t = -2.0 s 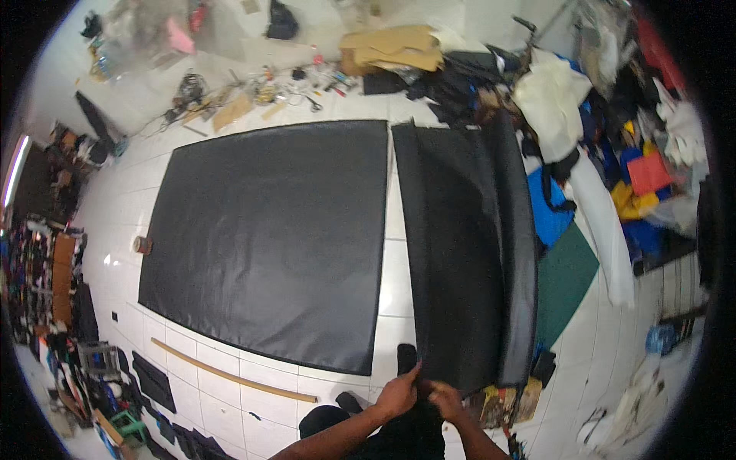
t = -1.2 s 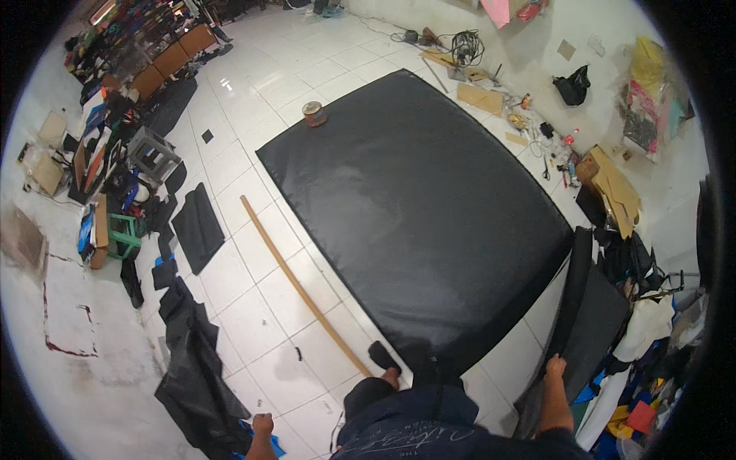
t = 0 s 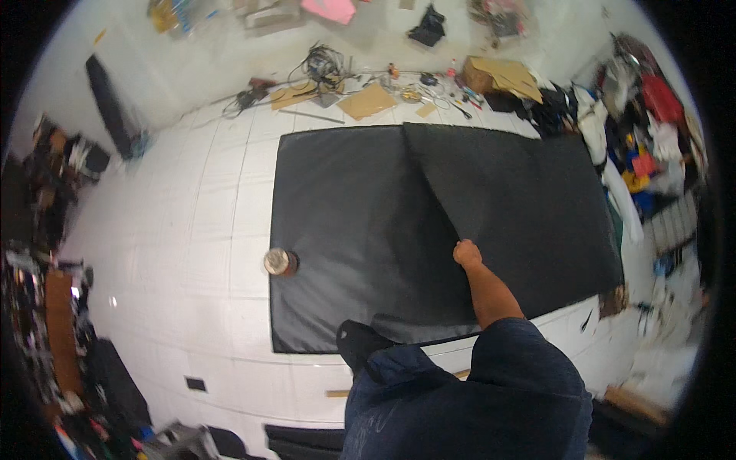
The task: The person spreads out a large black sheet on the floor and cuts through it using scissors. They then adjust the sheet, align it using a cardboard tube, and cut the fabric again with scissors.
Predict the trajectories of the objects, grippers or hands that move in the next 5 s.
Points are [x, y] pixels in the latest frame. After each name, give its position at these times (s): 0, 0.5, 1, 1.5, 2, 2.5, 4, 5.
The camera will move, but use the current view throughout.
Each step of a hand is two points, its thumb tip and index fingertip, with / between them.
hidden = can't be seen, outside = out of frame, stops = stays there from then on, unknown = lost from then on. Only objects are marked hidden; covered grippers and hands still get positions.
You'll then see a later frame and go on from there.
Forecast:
large black vinyl sheet: [517, 219] [448, 203] [422, 188] [378, 202] [365, 238] [351, 244] [354, 249] [347, 274]
round red tin weight: [281, 262] [281, 262] [281, 262] [281, 262] [281, 262] [281, 262] [250, 258] [245, 258]
left hand: [216, 440]/[211, 437] [153, 277]/[155, 277] [180, 161]/[180, 163] [190, 189]/[195, 191] [269, 188]/[280, 181] [292, 196]/[301, 198] [295, 202]/[295, 204] [295, 181]/[295, 183]
right hand: [457, 243]/[461, 248] [377, 278]/[381, 283] [304, 279]/[312, 280] [245, 276]/[255, 276] [278, 317]/[286, 316] [289, 314]/[296, 313] [245, 256]/[253, 259] [291, 353]/[287, 352]

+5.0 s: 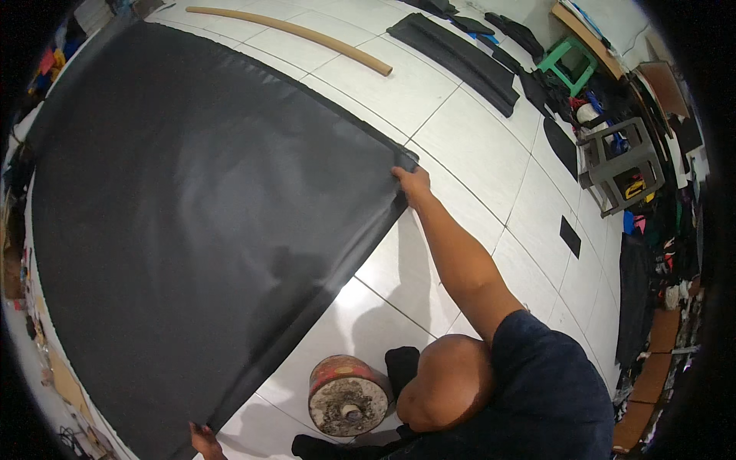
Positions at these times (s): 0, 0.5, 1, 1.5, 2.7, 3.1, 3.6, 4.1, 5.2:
large black vinyl sheet: [190, 201] [191, 203] [182, 224] [198, 238] [142, 332] [146, 325] [139, 325] [130, 312] [132, 203]
round red tin weight: [347, 397] [347, 397] [347, 397] [347, 397] [347, 397] [347, 397] [347, 397] [347, 397] [250, 326]
left hand: [188, 423]/[193, 422] [200, 432]/[204, 431] [202, 438]/[209, 440] [205, 431]/[210, 434] [201, 449]/[206, 451] [201, 443]/[205, 444] [199, 445]/[200, 452] [217, 412]/[194, 414] [224, 422]/[190, 423]
right hand: [396, 166]/[401, 175] [407, 180]/[413, 194] [405, 179]/[421, 180] [356, 266]/[351, 251] [353, 272]/[343, 253] [357, 267]/[347, 254] [362, 271]/[349, 253] [349, 315]/[339, 295] [262, 330]/[267, 314]

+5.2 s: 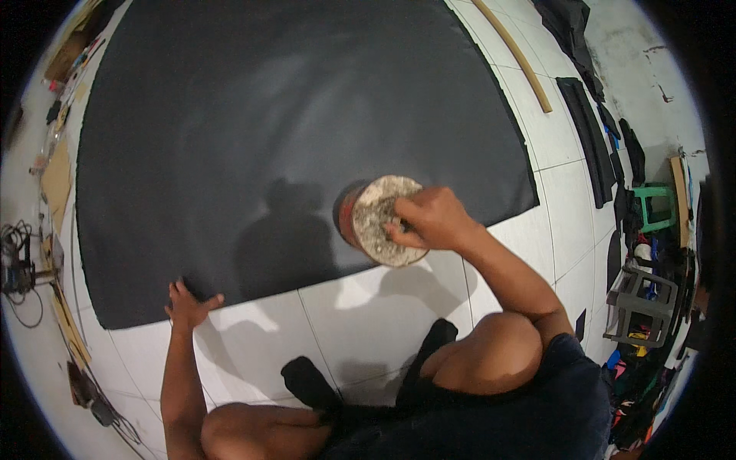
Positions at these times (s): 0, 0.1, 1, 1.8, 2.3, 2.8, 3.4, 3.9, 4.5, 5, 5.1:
large black vinyl sheet: [293, 127] [293, 127] [293, 127] [293, 127] [293, 127] [293, 127] [293, 127] [293, 127] outside stops
round red tin weight: [383, 220] [387, 221] [377, 204] stops
left hand: [222, 301]/[178, 281] [225, 305]/[180, 285] [206, 428]/[180, 371] outside unknown
right hand: [391, 230]/[410, 219] [390, 230]/[406, 215] [598, 428]/[598, 434] [658, 118]/[658, 127] [623, 56]/[627, 61] unknown

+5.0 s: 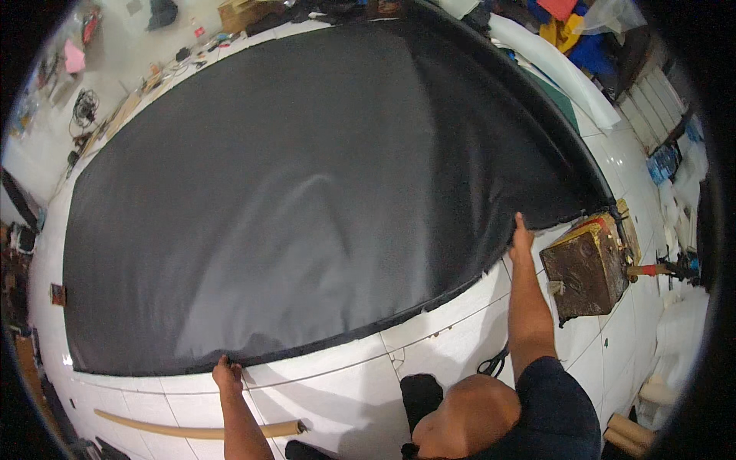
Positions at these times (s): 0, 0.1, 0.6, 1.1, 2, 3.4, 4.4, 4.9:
large black vinyl sheet: [311, 195] [306, 200] [323, 226] [260, 220] [295, 224] [233, 216] stops
long cardboard tube: [190, 432] [190, 432] [190, 432] [190, 432] [190, 432] [190, 432] [167, 338] [145, 243]
left hand: [225, 353]/[228, 356] [222, 356]/[226, 360] [220, 351]/[225, 357] [217, 346]/[214, 354] [219, 352]/[220, 361] [234, 415]/[227, 437] [239, 338]/[228, 341] [242, 341]/[219, 344]
right hand: [520, 210]/[519, 214] [509, 225]/[509, 231] [488, 240]/[494, 240] [497, 227]/[494, 227] [492, 245]/[496, 252] [370, 335]/[364, 311] [314, 327]/[294, 305] [283, 220]/[269, 204]

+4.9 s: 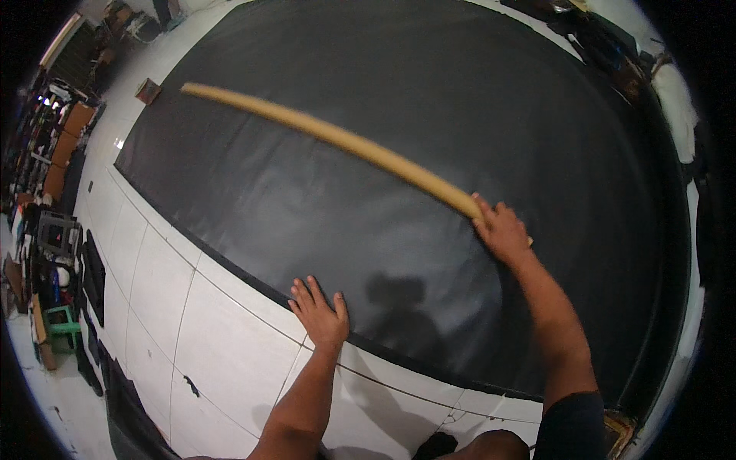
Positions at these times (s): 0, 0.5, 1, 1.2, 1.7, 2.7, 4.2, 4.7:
large black vinyl sheet: [385, 184] [385, 184] [385, 184] [385, 184] [385, 184] [385, 184] [495, 264] [490, 259]
long cardboard tube: [351, 143] [452, 105] [589, 188] [560, 189] [263, 243] [232, 324] stops
black-handled scissors: outside outside outside hidden hidden outside [484, 443] [486, 443]
left hand: [335, 295]/[307, 279] [332, 297]/[304, 280] [335, 291]/[307, 275] [324, 299]/[298, 283] [302, 305]/[284, 297] [402, 357]/[409, 332] [455, 380]/[463, 372] [455, 379]/[461, 374]
right hand: [477, 223]/[476, 196] [508, 211]/[518, 193] [566, 303]/[578, 294] [528, 324]/[544, 311] [388, 362]/[398, 333] [480, 459]/outside [426, 423]/[424, 431] [428, 418]/[425, 427]

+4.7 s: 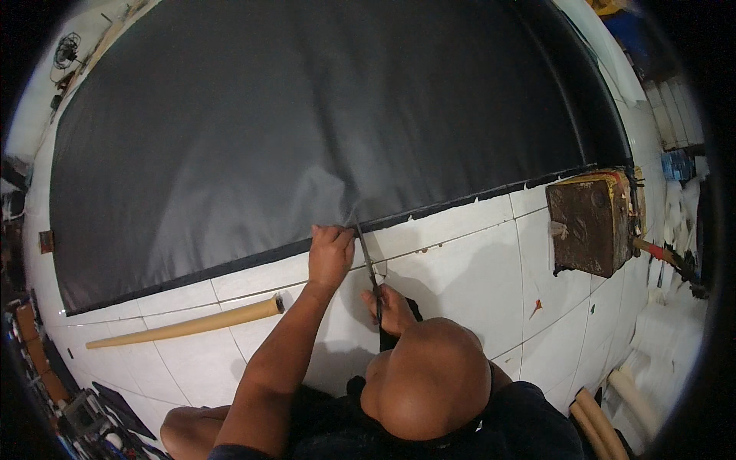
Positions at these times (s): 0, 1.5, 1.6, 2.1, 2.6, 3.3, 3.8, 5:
large black vinyl sheet: [305, 127] [291, 97] stops
black-handled scissors: [370, 269] [350, 197] [347, 193] [334, 144] [328, 126] [316, 93] [307, 59] [299, 26]
left hand: [352, 239]/[353, 231] [349, 266]/[350, 239] [346, 267]/[348, 240] [348, 274]/[350, 238] [367, 266]/[360, 230] [367, 273]/[362, 239] [369, 275]/[362, 240] [323, 106]/[300, 88]
right hand: [364, 292]/[375, 303] [342, 222]/[351, 238] [341, 220]/[351, 237] [327, 164]/[341, 187] [327, 153]/[339, 175] [313, 116]/[326, 138] [298, 71]/[309, 90] [299, 55]/[306, 74]

